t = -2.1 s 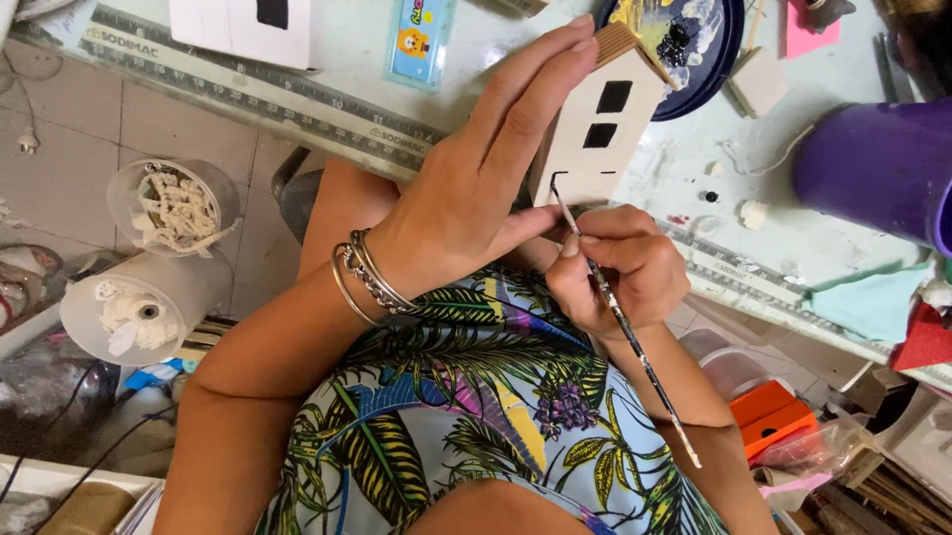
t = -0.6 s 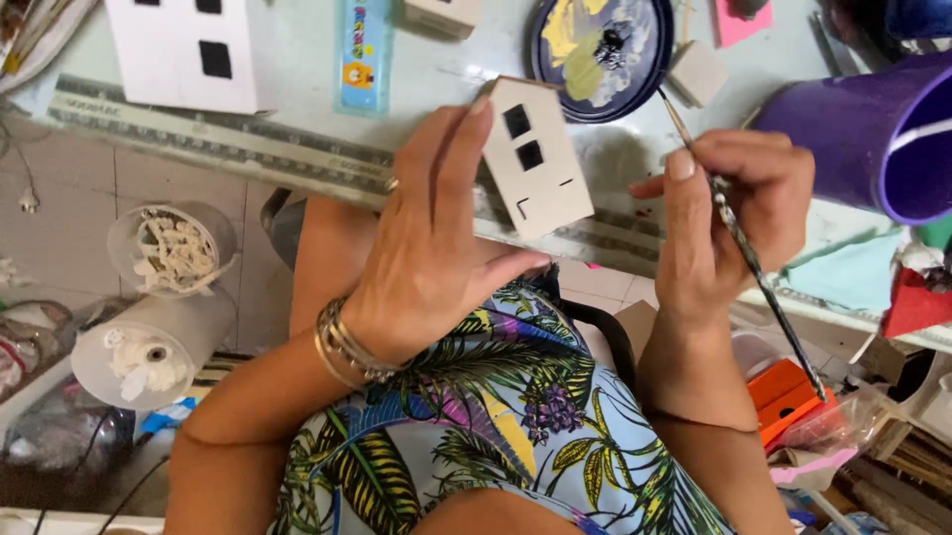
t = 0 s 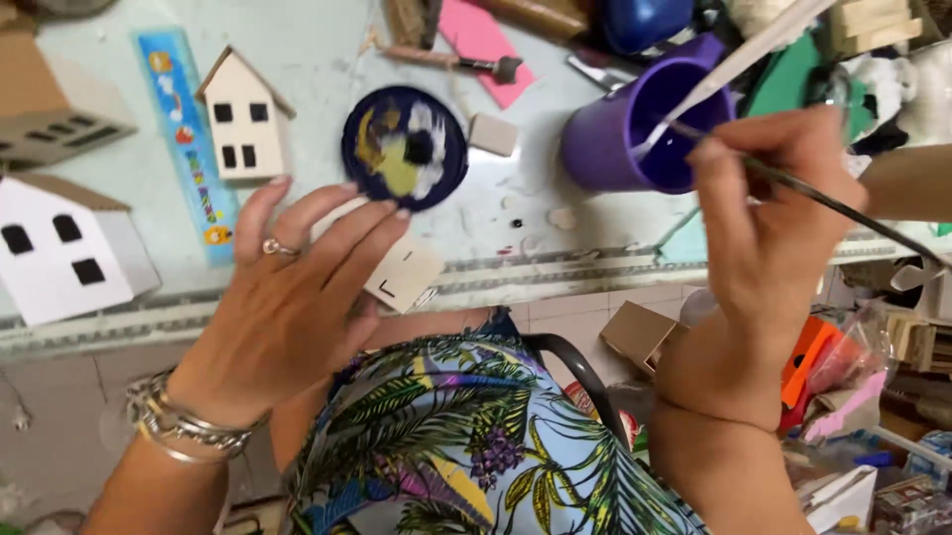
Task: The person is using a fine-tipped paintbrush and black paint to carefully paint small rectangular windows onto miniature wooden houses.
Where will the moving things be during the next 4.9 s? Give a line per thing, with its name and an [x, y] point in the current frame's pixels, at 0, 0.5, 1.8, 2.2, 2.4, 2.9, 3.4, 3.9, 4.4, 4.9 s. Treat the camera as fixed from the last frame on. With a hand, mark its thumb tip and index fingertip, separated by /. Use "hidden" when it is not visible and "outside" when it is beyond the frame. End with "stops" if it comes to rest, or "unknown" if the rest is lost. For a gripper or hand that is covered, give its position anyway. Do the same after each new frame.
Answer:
narrow miniature wooden house: [390, 260] [362, 263] [378, 281] [377, 278] [375, 279] [381, 267] [379, 257] stops
fine-tipped black paintbrush: [811, 193] [830, 144] [558, 228] [554, 228] [555, 224] [576, 239] [569, 319] [562, 316] [547, 322] [550, 317]
left hand: [374, 299]/[399, 223] [381, 286]/[344, 236] [427, 316]/[377, 249] [432, 318]/[371, 249] [431, 319]/[370, 248] [406, 290]/[368, 239] [403, 268]/[359, 230] [409, 268]/[364, 229] [408, 266]/[364, 231] [408, 275]/[364, 231]
right hand: [722, 134]/[720, 149] [821, 153]/[810, 147] [485, 195]/[493, 200] [486, 193]/[492, 198] [491, 194]/[498, 199] [520, 202]/[522, 184] [489, 290]/[498, 292] [475, 291]/[497, 292] [464, 296]/[494, 288] [468, 287]/[501, 282]

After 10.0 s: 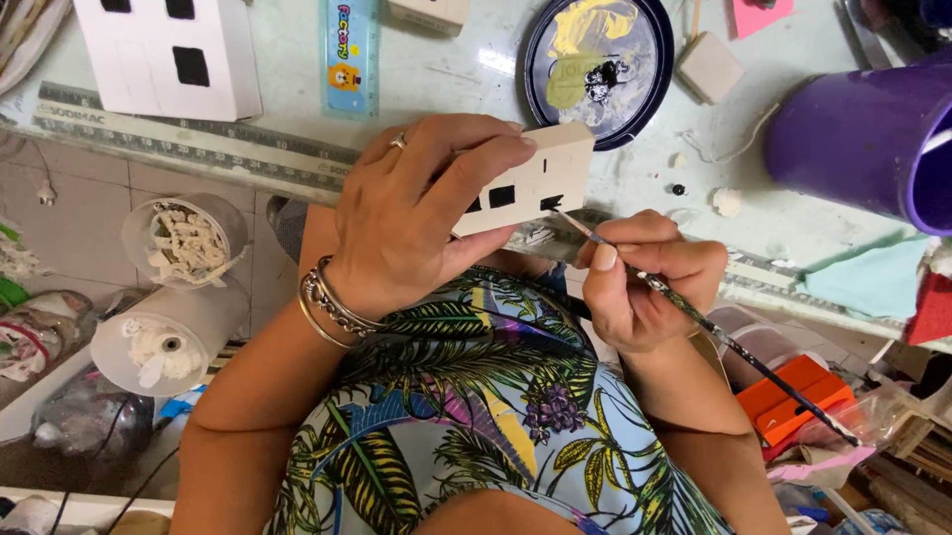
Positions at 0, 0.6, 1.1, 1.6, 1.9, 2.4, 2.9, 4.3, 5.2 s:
fine-tipped black paintbrush: [704, 324] [702, 323] [704, 335] [660, 338] [661, 339] [663, 340] [663, 340] [670, 343] [722, 374]
right hand: [602, 247]/[634, 258] [601, 246]/[636, 255] [639, 266]/[678, 286] [596, 262]/[610, 279] [595, 257]/[608, 280] [597, 259]/[611, 280] [600, 258]/[612, 274] [597, 261]/[612, 279] [624, 265]/[660, 283]

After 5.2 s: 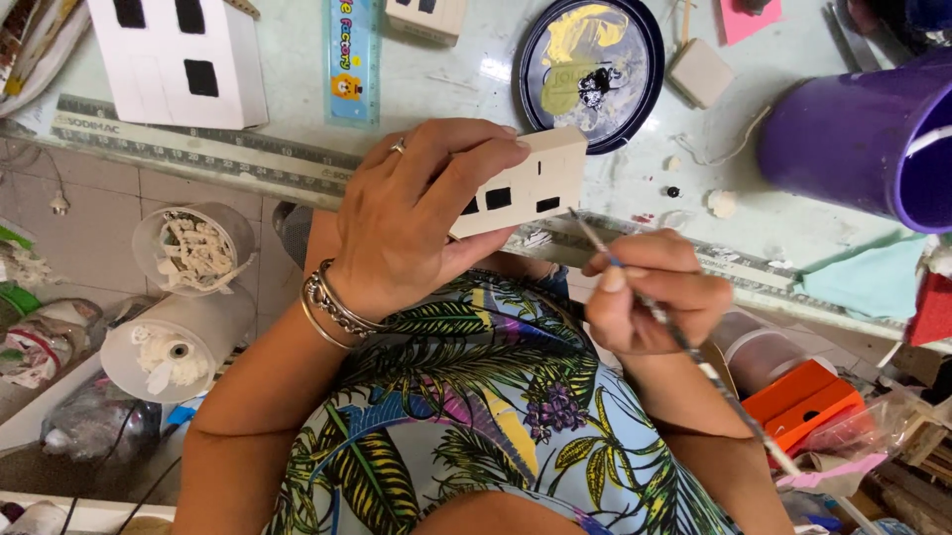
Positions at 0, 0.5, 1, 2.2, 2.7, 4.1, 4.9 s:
narrow miniature wooden house: [506, 184] [486, 202] [484, 190] [541, 191] [537, 195] [529, 186] [528, 187]
fine-tipped black paintbrush: [710, 372] [726, 232] [702, 224] [678, 314] [668, 280] [642, 319] [644, 318]
left hand: [516, 211]/[508, 148] [504, 263]/[474, 140] [559, 230]/[423, 139] [526, 277]/[460, 136] [559, 259]/[502, 127] [520, 270]/[499, 129] [517, 270]/[498, 131]
right hand: [614, 266]/[649, 284] [641, 153]/[651, 156] [621, 145]/[635, 150] [627, 277]/[652, 260] [595, 255]/[618, 247] [549, 265]/[568, 268] [548, 265]/[565, 265]

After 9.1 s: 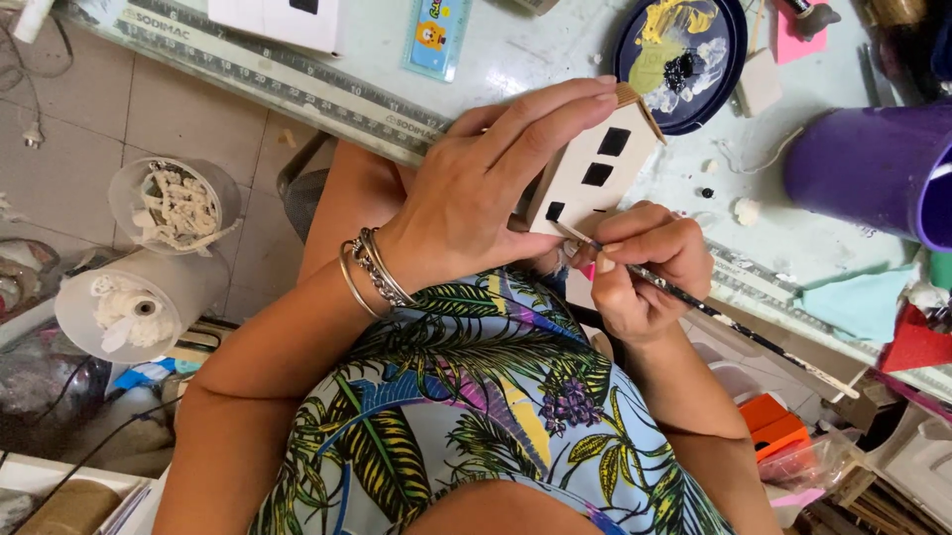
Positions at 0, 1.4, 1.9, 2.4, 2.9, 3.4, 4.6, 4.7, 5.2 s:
fine-tipped black paintbrush: [705, 308] [716, 317] stops
left hand: [555, 254]/[599, 103] [564, 236]/[598, 105] [564, 249]/[600, 104] [567, 239]/[600, 105] [562, 240]/[600, 104] [573, 228]/[605, 102] [562, 240]/[601, 104] stops
right hand: [605, 254]/[621, 254] [636, 261]/[639, 265] [638, 258]/[647, 258] [630, 263]/[635, 264] [636, 267]/[642, 269] [642, 262]/[653, 259] [638, 259]/[647, 263] stops

